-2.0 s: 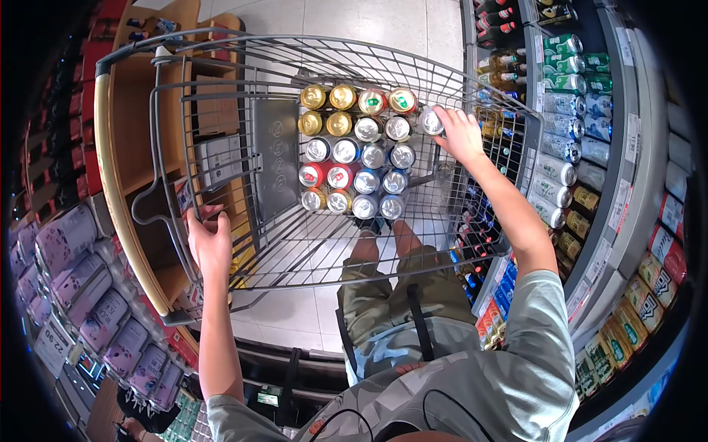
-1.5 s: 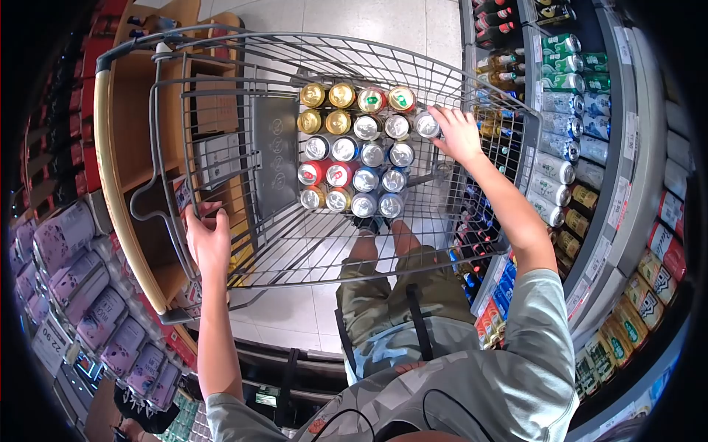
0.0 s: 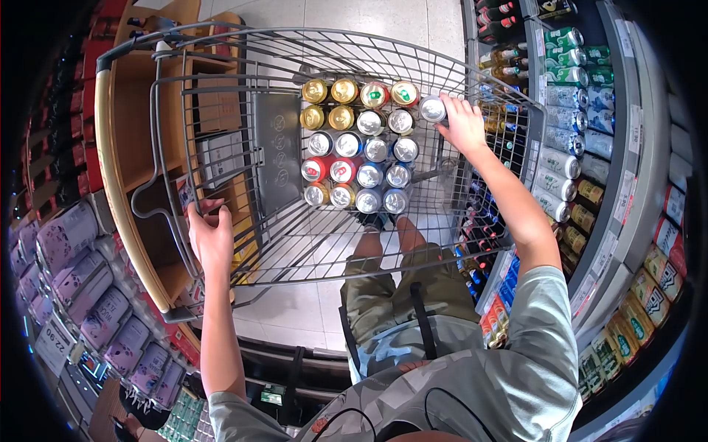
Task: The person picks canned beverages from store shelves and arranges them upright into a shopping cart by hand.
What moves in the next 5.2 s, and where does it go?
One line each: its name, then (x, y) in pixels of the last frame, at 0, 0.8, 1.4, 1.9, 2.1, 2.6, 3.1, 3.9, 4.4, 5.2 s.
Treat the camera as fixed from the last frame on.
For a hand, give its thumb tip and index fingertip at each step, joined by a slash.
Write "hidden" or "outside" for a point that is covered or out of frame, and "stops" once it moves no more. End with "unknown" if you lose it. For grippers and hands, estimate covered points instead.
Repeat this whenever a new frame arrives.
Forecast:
white beer can with silver top: (433, 109) (432, 120) (428, 119) (438, 106) (435, 106) (430, 119) (430, 119) (444, 120) (446, 107) (443, 106)
white beer can with silver top: hidden (450, 110) (458, 104) (454, 109) (453, 111) (449, 115) (450, 111) (470, 115) stops
left hand: (220, 208)/(213, 204) (219, 210)/(211, 206) (220, 208)/(212, 203) (220, 209)/(211, 204) (220, 209)/(211, 205) (220, 208)/(212, 204) (219, 210)/(195, 199) (425, 134)/(439, 112) (429, 118)/(443, 92) (427, 116)/(442, 93)
right hand: (441, 127)/(443, 95) (456, 120)/(452, 85) (435, 137)/(426, 103) (439, 119)/(442, 88) (437, 119)/(438, 86) (452, 130)/(448, 93) (453, 119)/(450, 90) (463, 125)/(477, 101) stops

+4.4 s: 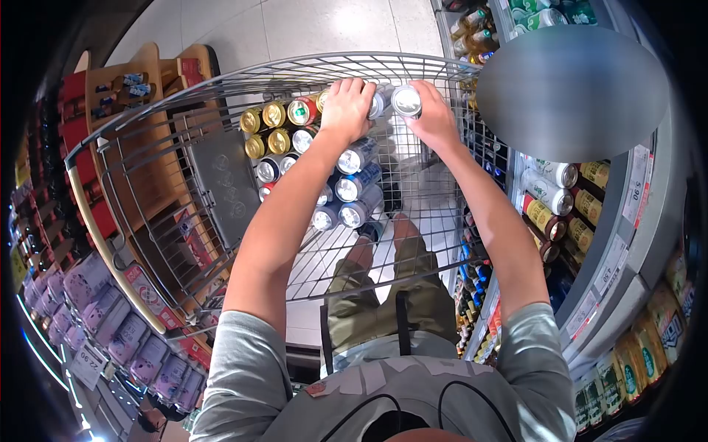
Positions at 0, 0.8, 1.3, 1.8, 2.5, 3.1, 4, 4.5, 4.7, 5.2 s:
left hand: (366, 120)/(371, 86) (363, 118)/(374, 87) (365, 125)/(369, 86) (360, 125)/(369, 94) (366, 118)/(369, 86) (364, 120)/(361, 83) (343, 181)/(334, 149) (327, 351)/(327, 345) (303, 353)/(302, 349) (366, 405)/(368, 399)
right hand: (409, 113)/(413, 81) (406, 116)/(416, 85) (401, 119)/(413, 85) (399, 122)/(415, 92) (395, 118)/(418, 92) (395, 116)/(422, 92) (415, 161)/(425, 153) (422, 314)/(408, 316) (393, 371)/(384, 368) (418, 407)/(416, 400)

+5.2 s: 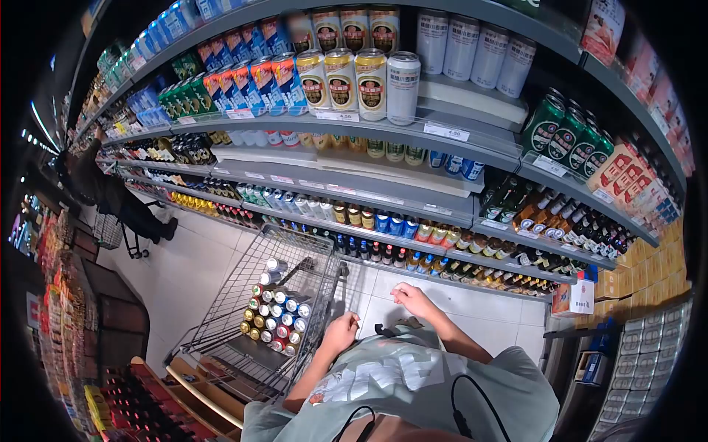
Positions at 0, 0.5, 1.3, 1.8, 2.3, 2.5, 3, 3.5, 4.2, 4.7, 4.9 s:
gold and white beer can: (371, 85) (371, 85) (372, 88) (372, 89) (377, 93) (383, 88) (323, 230) (272, 280) (283, 282) stops
white beer can with silver top: (403, 88) (403, 88) (401, 89) (403, 92) (412, 92) (428, 90) (386, 196) (305, 251) (287, 268) stops
left hand: (355, 322)/(356, 321) (377, 195)/(380, 183) (367, 83)/(385, 54) (362, 84)/(372, 65) (370, 94)/(387, 73) (376, 90)/(395, 64) (314, 240)/(316, 194) (265, 293)/(265, 274) (277, 280)/(274, 273) stops
right hand: (394, 293)/(393, 295) (451, 204)/(445, 197) (391, 77)/(390, 37) (397, 87)/(397, 64) (412, 94)/(411, 68) (433, 87)/(417, 57) (401, 198)/(382, 168) (312, 253)/(289, 237) (287, 271)/(278, 260) stops

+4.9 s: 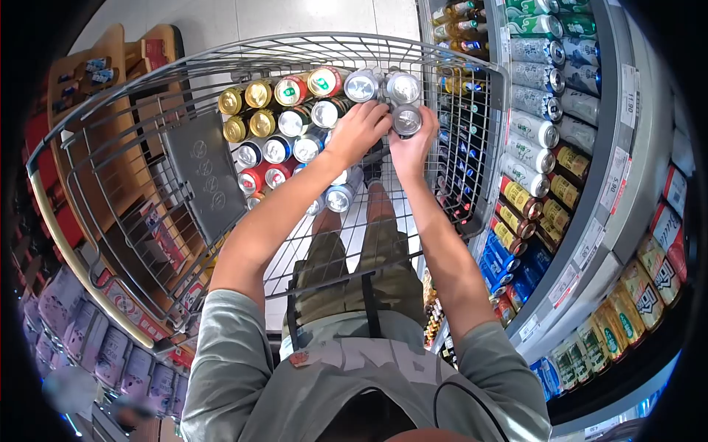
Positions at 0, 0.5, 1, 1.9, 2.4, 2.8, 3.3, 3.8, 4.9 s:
right hand: (394, 128)/(420, 109) (387, 128)/(419, 109) (387, 127)/(414, 108) (386, 128)/(416, 107) (382, 131)/(420, 111) (388, 144)/(427, 122) (378, 255)/(384, 238) (420, 338)/(426, 330) outside

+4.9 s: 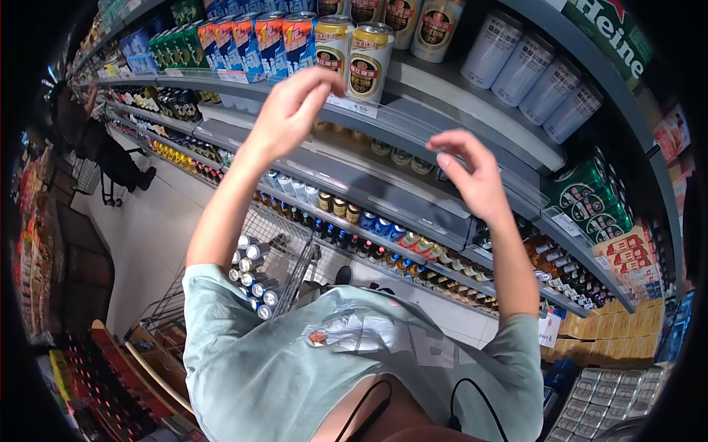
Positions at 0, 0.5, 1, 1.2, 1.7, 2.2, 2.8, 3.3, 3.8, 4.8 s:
gold and white beer can: (331, 53) (331, 60) (336, 67) (339, 66) (355, 69) (321, 122) (230, 277) (257, 271) stops
gold and white beer can: (367, 64) (366, 65) (370, 72) (373, 71) (422, 90) (436, 118) (282, 240) (265, 249) (268, 256) (267, 257)
left hand: (328, 88)/(338, 88) (343, 15)/outside (319, 58)/(353, 32) (324, 54)/(360, 31) (343, 60)/(386, 41) (313, 127)/(346, 61) (221, 295)/(219, 261) (253, 279)/(248, 263) (259, 269)/(256, 262) (258, 272)/(253, 261)
right hand: (440, 158)/(433, 141) (353, 37)/(363, 7) (356, 61)/(375, 46) (370, 65)/(378, 43) (435, 93)/(423, 54) (456, 121)/(441, 61) (291, 242)/(259, 232) (268, 252)/(256, 240) (267, 260)/(259, 249) (266, 264)/(259, 245)

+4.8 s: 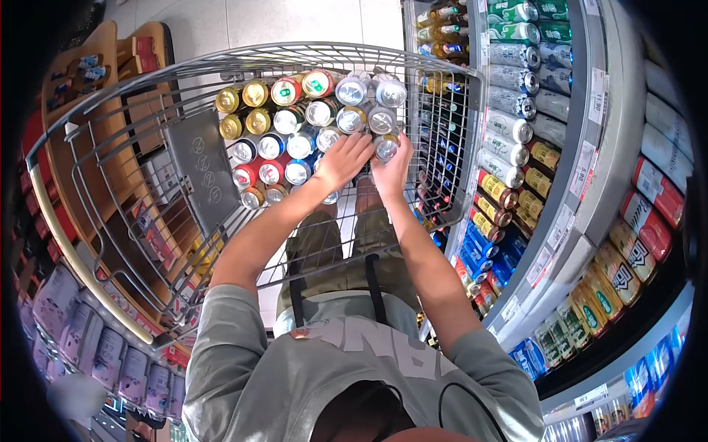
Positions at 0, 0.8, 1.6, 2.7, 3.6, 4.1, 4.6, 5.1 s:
blue and orange beer can: hidden hidden hidden hidden hidden (626, 416) (553, 348) (410, 236)
blue and orange beer can: (639, 386) (639, 386) (639, 386) (639, 386) (633, 391) (588, 436) (549, 404) (466, 332)
left hand: (359, 160)/(371, 143) (421, 281)/(427, 273) (406, 439)/(405, 438) unknown
right hand: (376, 155)/(402, 133) (429, 235)/(403, 219) (381, 400)/(372, 397) unknown

